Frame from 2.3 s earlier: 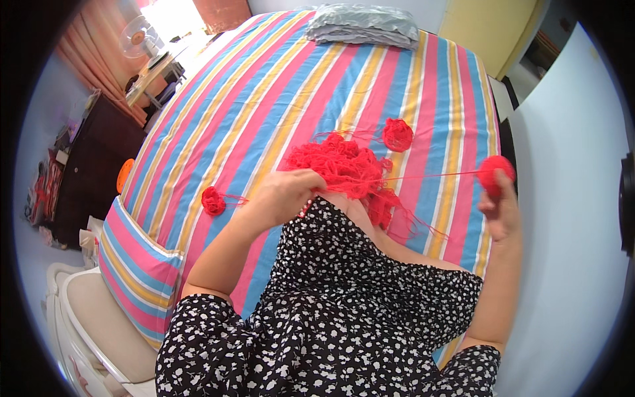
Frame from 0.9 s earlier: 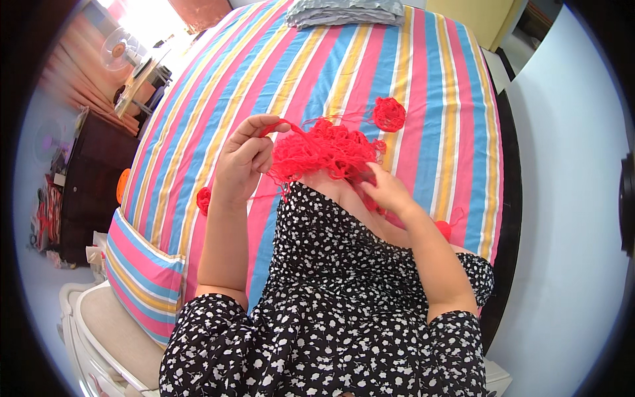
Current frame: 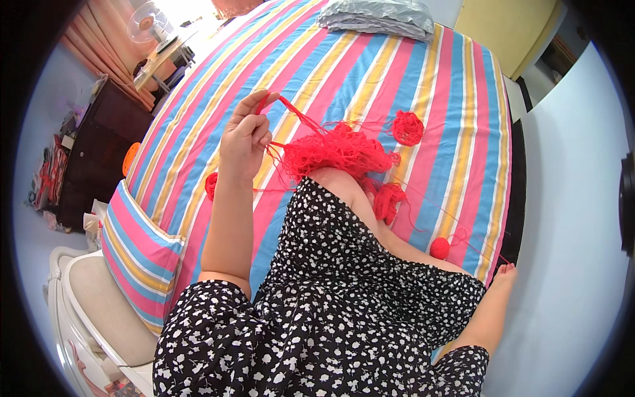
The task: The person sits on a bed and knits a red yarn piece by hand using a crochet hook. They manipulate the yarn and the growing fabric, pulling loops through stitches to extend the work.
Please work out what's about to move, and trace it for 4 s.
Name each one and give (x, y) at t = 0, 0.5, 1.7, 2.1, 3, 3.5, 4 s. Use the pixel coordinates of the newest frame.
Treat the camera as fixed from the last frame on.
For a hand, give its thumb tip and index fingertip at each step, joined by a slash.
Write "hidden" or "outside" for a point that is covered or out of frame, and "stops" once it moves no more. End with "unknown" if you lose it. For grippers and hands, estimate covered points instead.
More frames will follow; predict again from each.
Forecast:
right hand: (517, 265)/(513, 263) (420, 187)/(423, 177) (515, 204)/(509, 204) (454, 198)/(462, 179) (333, 270)/(333, 264) (344, 265)/(341, 258) (362, 190)/(365, 175)

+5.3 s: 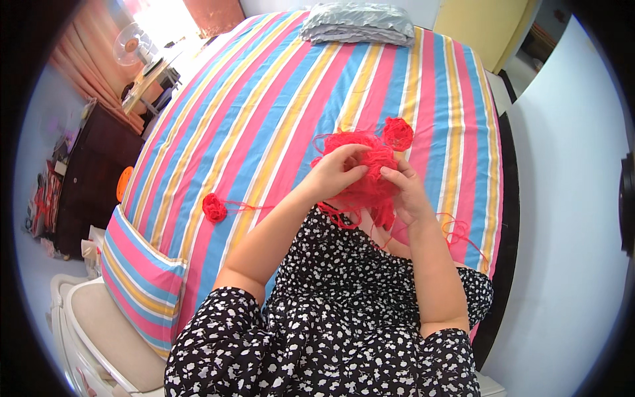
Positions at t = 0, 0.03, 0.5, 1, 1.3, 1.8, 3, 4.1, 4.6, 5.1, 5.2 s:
tangled red yarn bundle: (361, 174) (364, 173) (408, 138) (403, 161) (403, 167) (410, 179) (382, 169) (398, 182) (399, 183) (401, 188) (402, 189)
left hand: (363, 167)/(365, 155) (369, 165)/(371, 155) (375, 105)/(380, 105) (397, 146)/(398, 138) (395, 139)/(399, 137) (396, 144)/(399, 139) (353, 119)/(364, 113) (384, 132)/(402, 129) (396, 137)/(410, 132) (404, 169)/(425, 147) (405, 171)/(424, 148)
right hand: (386, 167)/(382, 155) (388, 166)/(385, 153) (436, 119)/(436, 115) (420, 131)/(416, 125) (436, 145)/(441, 137) (450, 166)/(452, 163) (524, 237)/(515, 237) (454, 206)/(444, 209) (484, 215)/(474, 216) (420, 189)/(429, 182) (421, 189)/(425, 182)

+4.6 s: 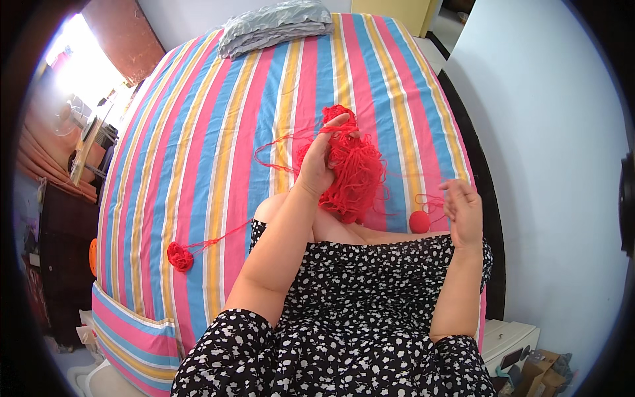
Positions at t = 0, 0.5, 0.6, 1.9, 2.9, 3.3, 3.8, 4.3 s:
tangled red yarn bundle: (349, 176) (353, 181) (356, 181) (364, 188) (359, 187) (356, 178) stops
left hand: (331, 127)/(346, 117) (350, 159)/(367, 128) (352, 161)/(366, 129) (374, 170)/(376, 160) (363, 155)/(361, 150) (348, 142)/(355, 136) (354, 145)/(352, 140) (347, 146)/(350, 139)
right hand: (456, 181)/(444, 185) (376, 174)/(383, 163) (376, 174)/(379, 165) (402, 171)/(402, 163) (395, 175)/(398, 174) (452, 150)/(454, 150) (399, 158)/(402, 149) (400, 148)/(398, 147)

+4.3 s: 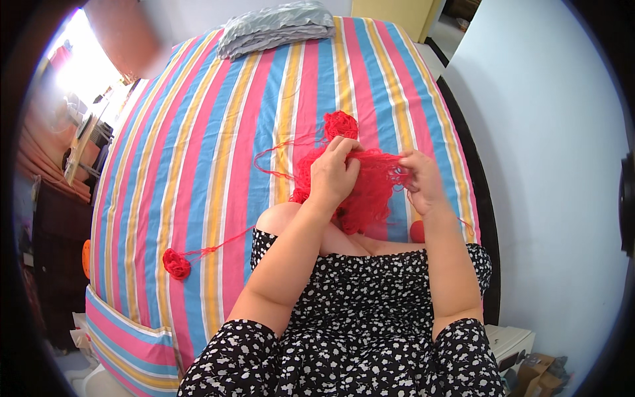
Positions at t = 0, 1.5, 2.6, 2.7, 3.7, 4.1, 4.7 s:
tangled red yarn bundle: (361, 189) (346, 184) (344, 185) (343, 184) (343, 182) (342, 180) (341, 185)
left hand: (351, 157)/(355, 150) (320, 131)/(329, 118) (321, 131)/(338, 119) (322, 129)/(340, 118) (310, 129)/(317, 117) (326, 146)/(325, 118) (325, 143)/(336, 131)
right hand: (405, 159)/(402, 158) (489, 158)/(479, 163) (366, 169)/(365, 163) (360, 170)/(359, 164) (472, 148)/(466, 158) (537, 146)/(527, 126) (545, 142)/(543, 131)

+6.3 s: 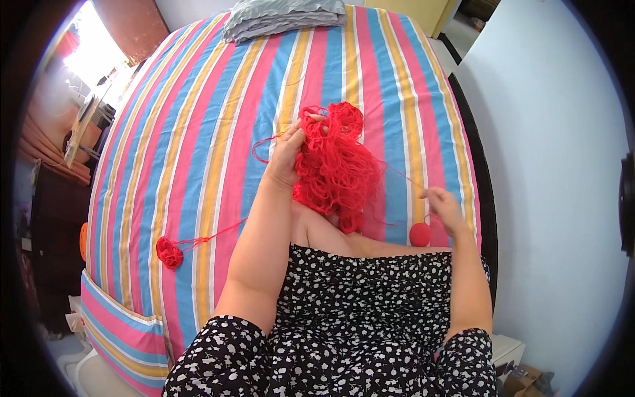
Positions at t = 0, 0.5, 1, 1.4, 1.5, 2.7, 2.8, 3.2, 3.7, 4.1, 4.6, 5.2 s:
tangled red yarn bundle: (335, 174) (343, 178) stops
left hand: (309, 126)/(319, 117) (324, 131)/(336, 119) (337, 134)/(351, 126) (338, 135)/(352, 127) (339, 135)/(352, 128) (338, 134)/(351, 126) (338, 131)/(352, 124) (328, 131)/(346, 121) (317, 133)/(343, 115) stops
right hand: (426, 193)/(421, 197) (489, 201)/(479, 205) (484, 197)/(477, 200) (493, 203)/(488, 205) (486, 203)/(480, 206) (369, 168)/(373, 164) (373, 165)/(377, 163) (364, 169)/(367, 163) (381, 145)/(374, 144) (381, 150)/(374, 146) (365, 165)/(352, 155) (383, 147)/(381, 141)

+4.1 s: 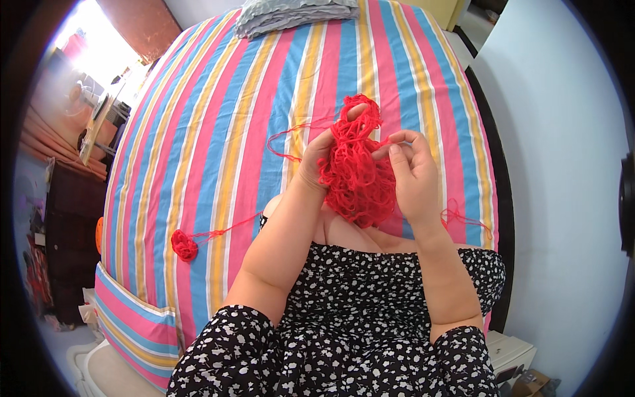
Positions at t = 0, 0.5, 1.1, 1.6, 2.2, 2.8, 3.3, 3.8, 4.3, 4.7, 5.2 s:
left hand: (337, 124)/(363, 106) (337, 123)/(359, 105) (333, 124)/(361, 109) (349, 122)/(367, 113) (375, 141)/(378, 121) (394, 147)/(391, 114) (376, 132)/(387, 122) (395, 155)/(401, 134) (391, 144)/(391, 145) (388, 140)/(391, 141) (385, 136)/(390, 137)
right hand: (395, 143)/(388, 139) (379, 159)/(366, 149) (397, 140)/(396, 134) (415, 128)/(412, 122) (432, 124)/(426, 117) (449, 125)/(442, 118) (442, 147)/(436, 146) (452, 135)/(446, 134) (449, 129)/(443, 128) (428, 131)/(421, 132) (408, 148)/(405, 143)

